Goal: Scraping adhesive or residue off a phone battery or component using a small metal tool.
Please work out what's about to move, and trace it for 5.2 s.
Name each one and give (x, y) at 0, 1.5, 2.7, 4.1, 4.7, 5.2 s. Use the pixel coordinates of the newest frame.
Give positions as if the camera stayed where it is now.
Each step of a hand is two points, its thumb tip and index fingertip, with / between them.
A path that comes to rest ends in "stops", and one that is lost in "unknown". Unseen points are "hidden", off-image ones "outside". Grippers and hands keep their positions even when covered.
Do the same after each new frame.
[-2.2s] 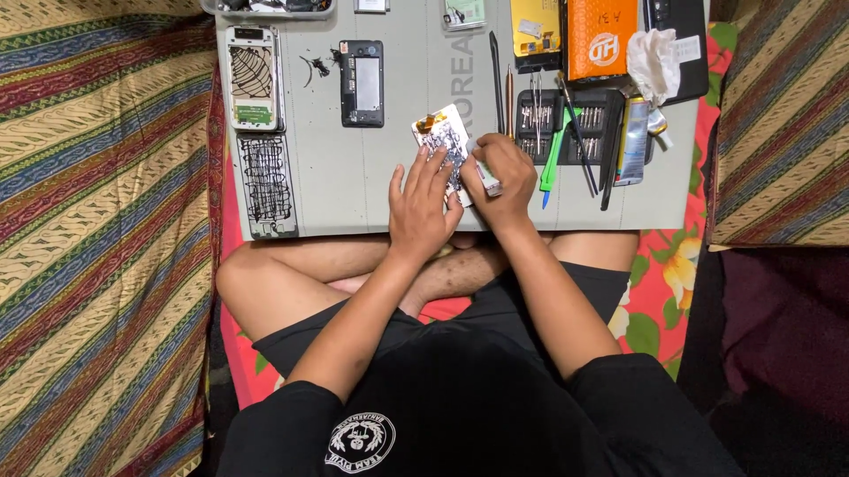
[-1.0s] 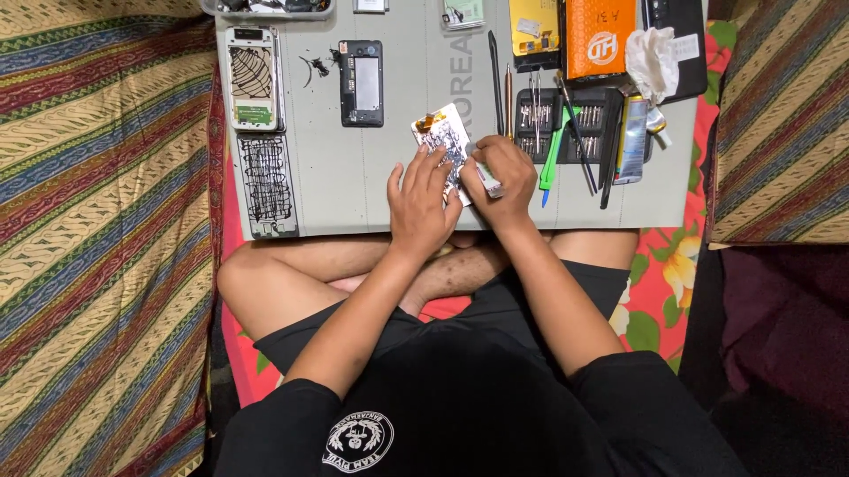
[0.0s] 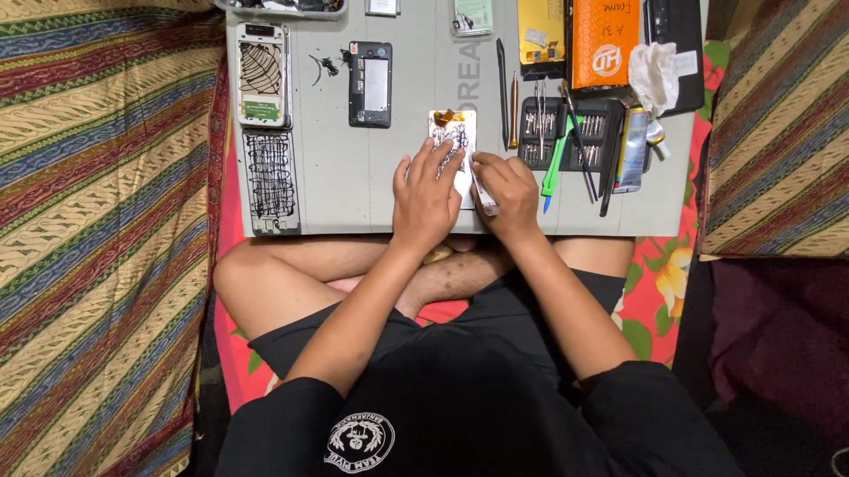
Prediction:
small glue tube with metal tip: (483, 192) (486, 189) (485, 193) (493, 183) (496, 183) (507, 192)
left hand: (449, 184)/(462, 152) (451, 185)/(464, 155) (451, 186)/(463, 155) (451, 182)/(460, 163) (466, 184)/(458, 166) (466, 177)/(465, 170)
right hand: (471, 175)/(471, 171) (472, 175)/(473, 171) (470, 171)/(471, 169) (483, 169)/(477, 158) (491, 168)/(488, 153) (488, 173)/(493, 160)

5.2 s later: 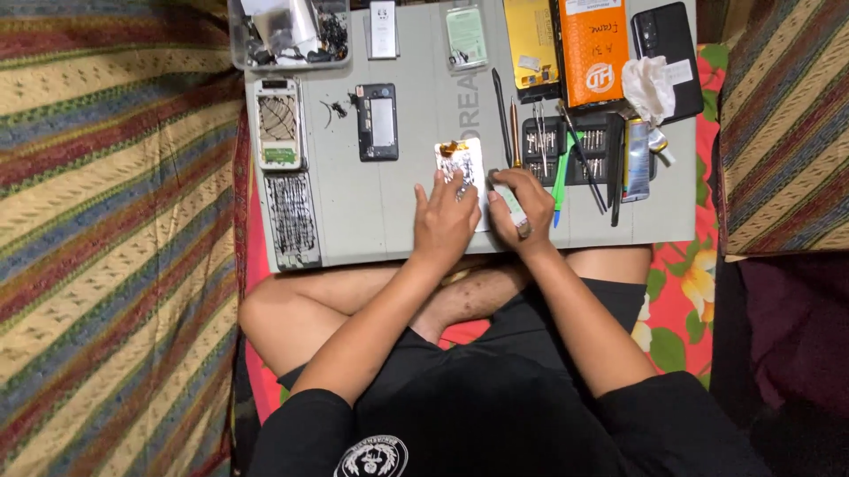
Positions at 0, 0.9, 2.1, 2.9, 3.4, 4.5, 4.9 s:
small glue tube with metal tip: (512, 207) (491, 204) (480, 210) (483, 210) (486, 208) (485, 202) (487, 198)
left hand: (473, 196)/(471, 190) (459, 194)/(456, 193) (455, 200)/(454, 191) stops
right hand: (492, 191)/(495, 178) (478, 195)/(474, 179) (458, 200)/(464, 191) (468, 196)/(476, 199) stops

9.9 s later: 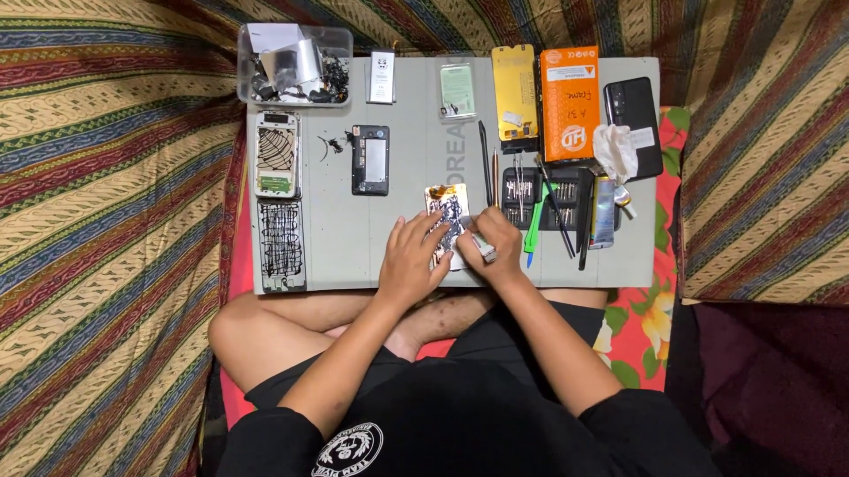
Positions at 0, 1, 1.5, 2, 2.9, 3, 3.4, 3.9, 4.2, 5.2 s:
right hand: (466, 230)/(472, 238) (467, 229)/(472, 239) (469, 231)/(475, 240) (472, 229)/(475, 239) (476, 220)/(472, 220) (478, 218)/(471, 219) (476, 219)/(471, 225) stops

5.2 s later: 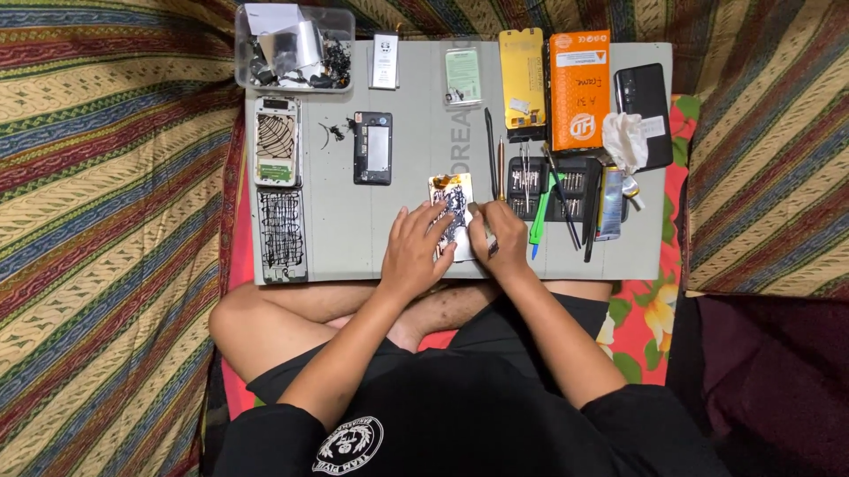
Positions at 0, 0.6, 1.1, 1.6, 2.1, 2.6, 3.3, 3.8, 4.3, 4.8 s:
right hand: (478, 210)/(475, 217) (476, 211)/(473, 213) (477, 213)/(472, 215) (477, 213)/(474, 217) (478, 214)/(472, 215) (470, 220)/(471, 224) (463, 225)/(467, 225) stops

